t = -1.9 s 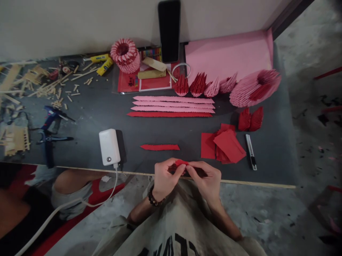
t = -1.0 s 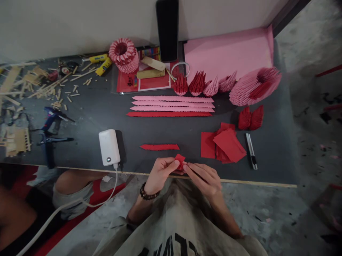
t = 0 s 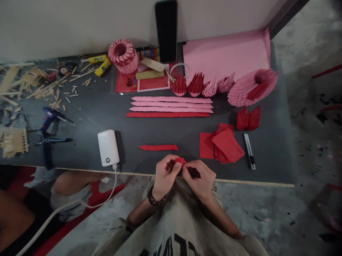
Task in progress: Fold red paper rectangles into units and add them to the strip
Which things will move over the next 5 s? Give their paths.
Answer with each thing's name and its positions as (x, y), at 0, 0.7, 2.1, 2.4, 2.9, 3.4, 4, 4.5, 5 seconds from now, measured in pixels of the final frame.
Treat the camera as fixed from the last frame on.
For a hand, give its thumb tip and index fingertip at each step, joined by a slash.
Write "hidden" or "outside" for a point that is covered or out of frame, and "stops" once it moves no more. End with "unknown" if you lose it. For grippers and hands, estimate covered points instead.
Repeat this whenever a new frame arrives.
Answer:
red folded paper unit: (181, 162) (181, 167) (183, 166) (185, 168) (185, 167) (184, 164) (184, 170) (187, 170) (185, 167)
left hand: (182, 161)/(182, 162) (181, 163)/(182, 162) (182, 166)/(183, 166) (184, 168)/(186, 168) (181, 166)/(184, 165) (180, 162)/(181, 161) (182, 170)/(183, 168) (188, 174)/(186, 167) (186, 168)/(187, 164)
right hand: (185, 167)/(185, 169) (187, 166)/(184, 165) (187, 164)/(185, 162) (189, 163)/(186, 167) (187, 163)/(183, 160) (184, 164)/(184, 159) (189, 169)/(188, 167) unknown

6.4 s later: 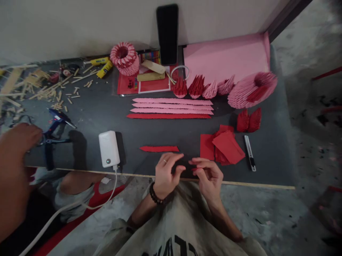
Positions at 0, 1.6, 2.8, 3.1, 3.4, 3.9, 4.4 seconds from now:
red folded paper unit: (193, 166) (187, 175) (188, 175) (187, 176) (188, 175) stops
short strip of red paper units: (160, 149) (159, 171) (159, 170) (157, 170) (159, 169) (162, 168) (163, 169)
left hand: (183, 163)/(184, 156) (179, 175)/(183, 171) (181, 176)/(184, 172) (178, 176)/(185, 174) (181, 182)/(187, 175) (180, 174)/(187, 168) (181, 177)/(189, 171)
right hand: (197, 168)/(197, 168) (190, 177)/(187, 176) (191, 178)/(188, 175) (192, 180)/(187, 176) (192, 180)/(185, 172) (192, 174)/(190, 172) (190, 174)/(188, 174)

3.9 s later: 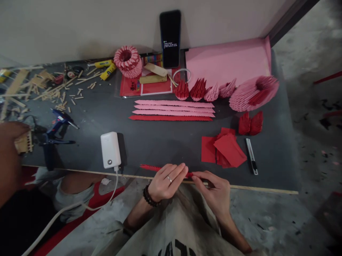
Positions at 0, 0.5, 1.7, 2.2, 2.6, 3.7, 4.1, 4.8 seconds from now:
short strip of red paper units: (162, 170) (164, 171) (162, 158) (160, 152) stops
red paper rectangle: (208, 149) (208, 149) (204, 148) (182, 171) (183, 173) (184, 169) (185, 168) (191, 171)
left hand: (181, 176)/(188, 170) (182, 179)/(190, 173) (174, 167)/(178, 158) (173, 169)/(174, 156) (181, 173)/(182, 172) (179, 166)/(179, 166) (180, 168)/(179, 168) (184, 172)/(182, 172)
right hand: (193, 176)/(191, 174) (191, 177)/(189, 177) (203, 160)/(205, 153) (196, 175)/(189, 166) (197, 176)/(191, 174) (194, 166)/(198, 160) (195, 166)/(199, 158) (183, 173)/(195, 155)

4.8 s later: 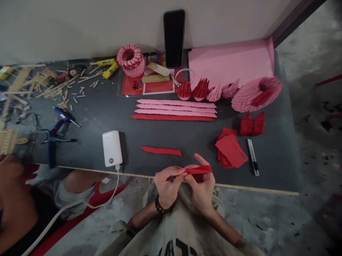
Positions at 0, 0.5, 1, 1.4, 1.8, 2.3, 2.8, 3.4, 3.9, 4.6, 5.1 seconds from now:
red paper rectangle: (193, 171) (180, 168) (194, 169) (190, 172) (189, 168) (186, 168) (187, 168) (194, 177) (196, 181) (193, 171) (194, 170)
left hand: (186, 172)/(184, 172) (173, 171)/(170, 170) (177, 168)/(178, 154) (186, 172)/(185, 174) (185, 167)/(179, 169) (182, 166)/(177, 164) (175, 161)/(169, 149) (193, 178)/(187, 184) (195, 182)/(190, 186) (192, 177)/(189, 184) (191, 173)/(192, 177)
right hand: (185, 173)/(197, 155) (224, 167)/(236, 160) (195, 171)/(194, 177) (188, 174)/(185, 177) (188, 171)/(189, 178) (186, 173)/(186, 176) (187, 170)/(187, 178) (199, 179)/(198, 170) (202, 183)/(196, 185) (193, 171)/(193, 172) (194, 169)/(198, 166)

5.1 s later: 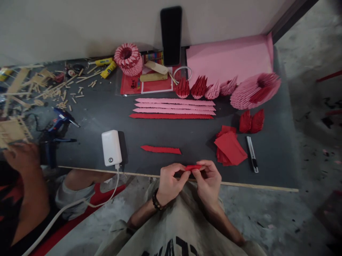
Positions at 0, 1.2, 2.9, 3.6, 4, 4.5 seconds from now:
red paper rectangle: (193, 168) (190, 183) (182, 169) stops
left hand: (190, 171)/(191, 174) (191, 180)/(192, 177) (184, 164)/(186, 166) (183, 164)/(184, 167) (188, 168)/(188, 167) (185, 169)/(187, 171)
right hand: (193, 167)/(197, 164) (201, 186)/(194, 172) (193, 175)/(187, 172) (188, 170)/(186, 170) (192, 168)/(190, 169) (190, 172)/(189, 172)

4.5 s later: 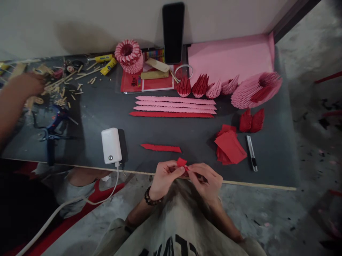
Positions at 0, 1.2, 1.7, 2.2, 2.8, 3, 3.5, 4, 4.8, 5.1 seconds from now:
red paper rectangle: (183, 166) (185, 168) (185, 168) (185, 168) (187, 166) (187, 167) (188, 166) (188, 166) (189, 171) (187, 174)
left hand: (186, 167)/(187, 170) (185, 164)/(188, 164) (185, 163)/(187, 167) (183, 165)/(186, 167) (185, 166)/(183, 157) (189, 168)/(184, 159) (188, 167)/(188, 167) (187, 166)/(185, 167) (191, 170)/(187, 167) (191, 171)/(189, 170)

